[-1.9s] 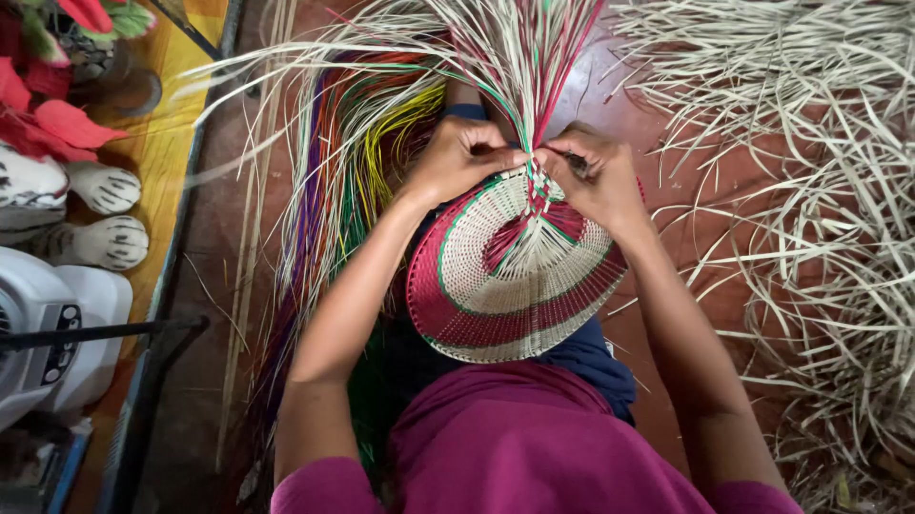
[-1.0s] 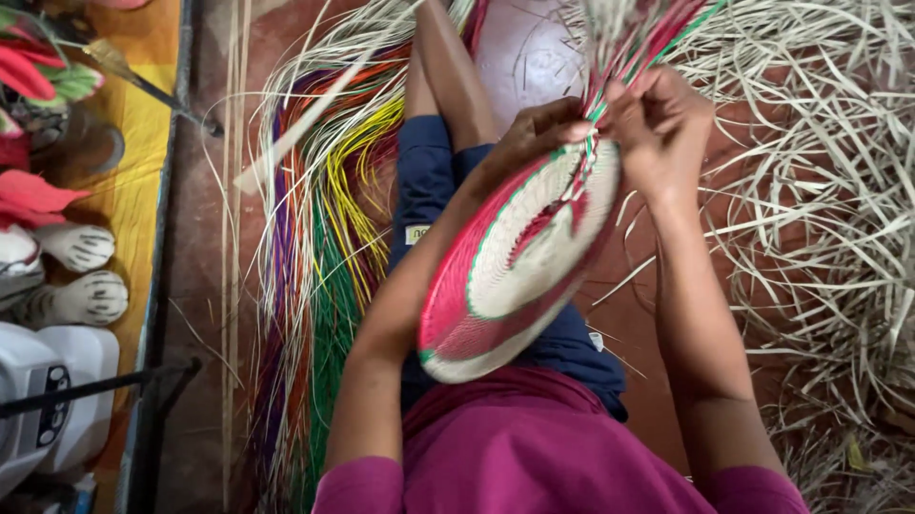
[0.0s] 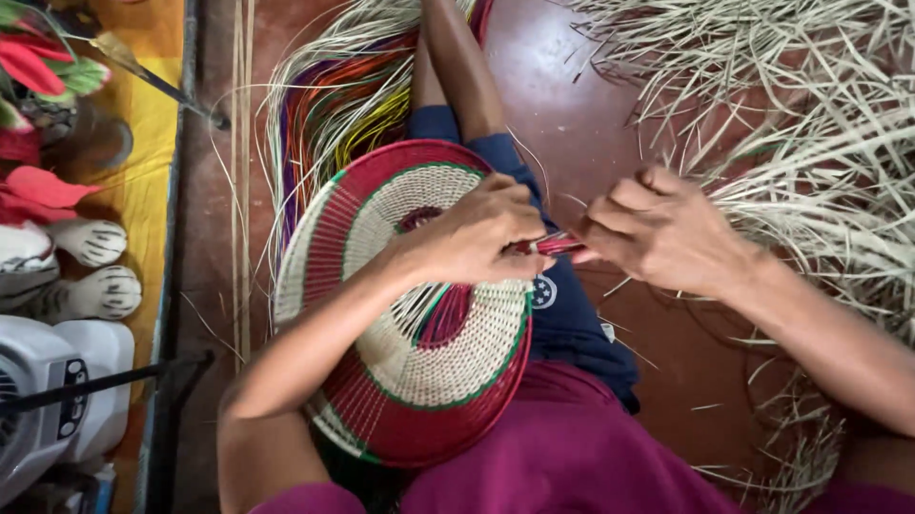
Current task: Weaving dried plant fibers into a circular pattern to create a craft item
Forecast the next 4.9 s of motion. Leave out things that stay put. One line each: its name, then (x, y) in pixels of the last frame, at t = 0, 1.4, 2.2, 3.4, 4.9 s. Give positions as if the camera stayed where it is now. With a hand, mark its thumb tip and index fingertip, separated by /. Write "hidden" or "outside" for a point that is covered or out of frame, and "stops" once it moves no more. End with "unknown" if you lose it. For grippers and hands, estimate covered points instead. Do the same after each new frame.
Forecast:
round red and cream woven fan with loose fiber ends: (407, 303) (399, 351) (399, 288) (509, 236) (555, 257)
left hand: (549, 269)/(520, 254) (513, 325)/(498, 312) (547, 247)/(514, 240) (513, 131)/(540, 113) (568, 175)/(579, 159)
right hand: (576, 253)/(606, 240) (567, 310)/(574, 302) (561, 238)/(558, 231) (666, 169)/(675, 185) (682, 107)/(686, 83)

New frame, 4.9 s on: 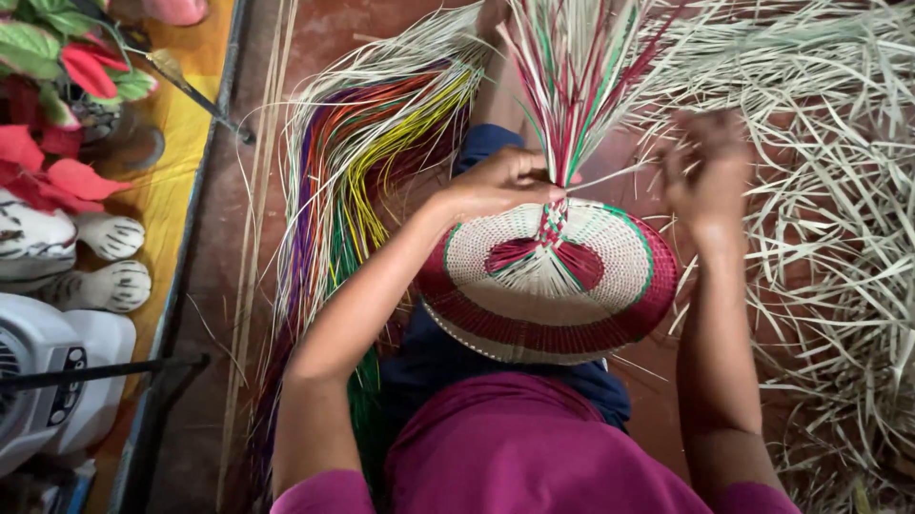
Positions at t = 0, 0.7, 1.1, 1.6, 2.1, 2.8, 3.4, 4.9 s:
left hand: (561, 200)/(572, 187) (561, 187)/(569, 175) (551, 170)/(558, 169) (552, 178)/(567, 159) (559, 191)/(576, 170) (562, 184)/(574, 177) (554, 185)/(568, 171) (550, 187)/(561, 182)
right hand: (667, 148)/(671, 127) (628, 169)/(626, 164) (635, 164)/(641, 163) (574, 157)/(574, 147) (579, 134)/(583, 132) (578, 135)/(576, 140) (576, 168)/(572, 157) (600, 232)/(591, 229)

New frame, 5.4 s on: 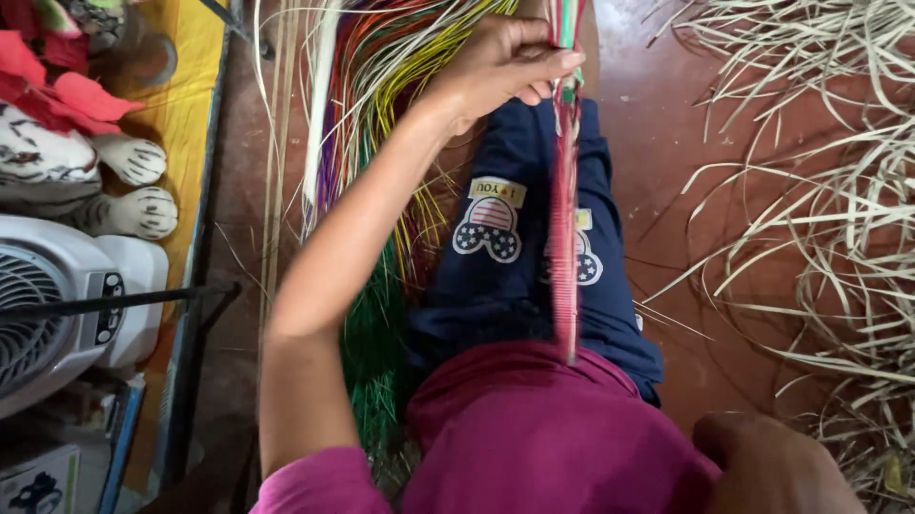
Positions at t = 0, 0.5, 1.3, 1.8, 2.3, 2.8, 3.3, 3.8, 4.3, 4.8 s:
round red and cream woven fan with loose fiber ends: (566, 228) (620, 246) (614, 253) (604, 245) (597, 256) (595, 254) (593, 256) (583, 255) (583, 258) (579, 251)
left hand: (575, 64)/(577, 60) (667, 119)/(671, 98) (652, 135)/(653, 114) (650, 143)/(652, 134) (640, 131)/(642, 149) (635, 132)/(608, 153) (622, 146)/(638, 131) (604, 140)/(610, 142) (611, 143)/(624, 136) (603, 141)/(622, 117)

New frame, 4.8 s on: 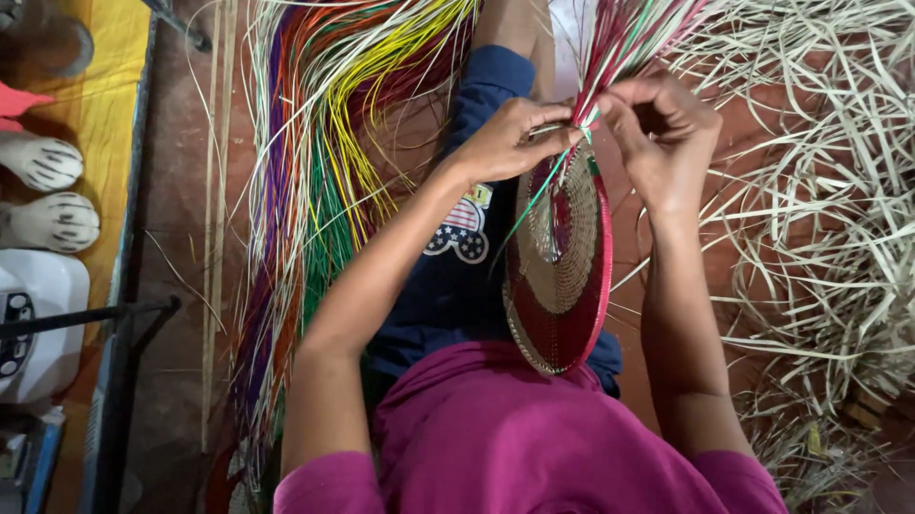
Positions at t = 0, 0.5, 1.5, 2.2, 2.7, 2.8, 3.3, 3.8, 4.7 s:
round red and cream woven fan with loose fiber ends: (559, 253) (561, 250) (548, 251) (525, 242) (517, 245) (517, 243) (518, 245) (515, 243) (514, 252)
left hand: (580, 143)/(594, 119) (583, 139)/(594, 113) (559, 134)/(568, 125) (529, 103)/(548, 106) (517, 112)/(538, 111) (516, 112)/(537, 109) (516, 119)/(534, 112) (507, 122)/(523, 119) (511, 125)/(516, 125)
right hand: (600, 100)/(608, 95) (593, 102)/(603, 97) (589, 114)/(597, 102) (599, 129)/(614, 65) (630, 167)/(580, 127) (615, 154)/(571, 118) (545, 88)/(526, 69) (544, 86)/(543, 90) (540, 146)/(545, 152)

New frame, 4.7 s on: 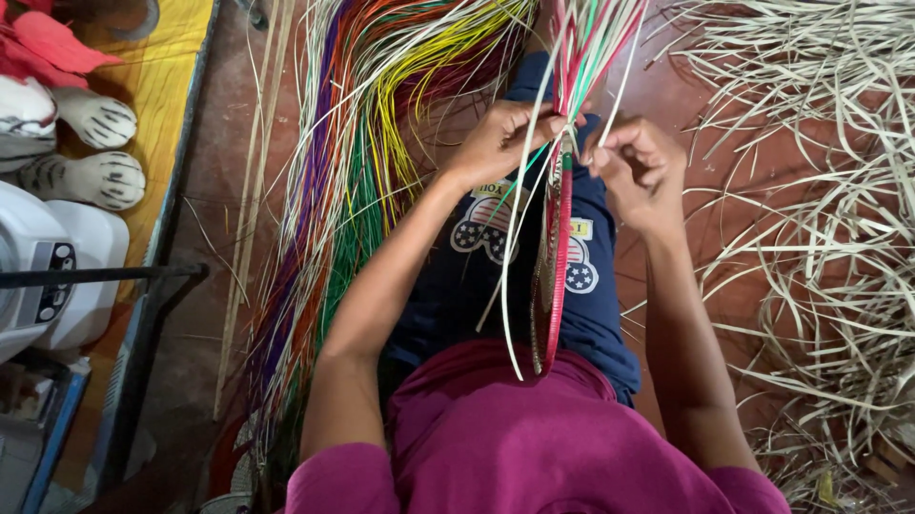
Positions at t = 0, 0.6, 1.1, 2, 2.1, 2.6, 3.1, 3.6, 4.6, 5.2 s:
round red and cream woven fan with loose fiber ends: (552, 253) (558, 246) (557, 246) (555, 247) (556, 246) (555, 250) (561, 250) (522, 231) (500, 225) (512, 223)
left hand: (566, 126)/(569, 127) (577, 128)/(592, 118) (584, 119)/(599, 111) (569, 113)/(574, 129) (570, 116)/(580, 126) (567, 135)/(584, 115) (568, 133)/(584, 109) (562, 97)/(582, 89) (530, 114)/(543, 103) (550, 121)/(560, 121)

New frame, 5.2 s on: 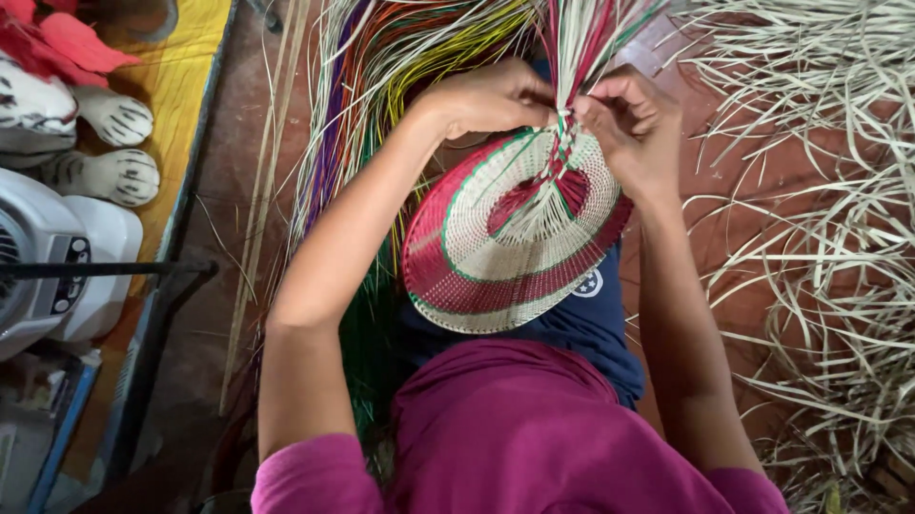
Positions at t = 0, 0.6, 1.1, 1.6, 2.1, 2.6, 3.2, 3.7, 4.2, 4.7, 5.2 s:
round red and cream woven fan with loose fiber ends: (518, 228) (535, 225) (532, 236) stops
left hand: (557, 129)/(567, 129) (551, 119)/(533, 137) (567, 143)/(575, 148) (570, 136)/(579, 144) (566, 135)/(553, 157) (559, 130)/(534, 155) (566, 126)/(540, 161) (562, 138)/(543, 165) (569, 141)/(576, 149) (580, 143)/(579, 156) (575, 140)/(578, 139)
right hand: (577, 104)/(582, 107) (500, 283)/(508, 279) (598, 123)/(589, 96) (590, 104)/(596, 116) (607, 100)/(605, 109) (577, 110)/(580, 111) (586, 114)/(584, 122) (598, 120)/(610, 124) (602, 124)/(589, 106) (581, 109)/(583, 106) (612, 113)/(606, 114)

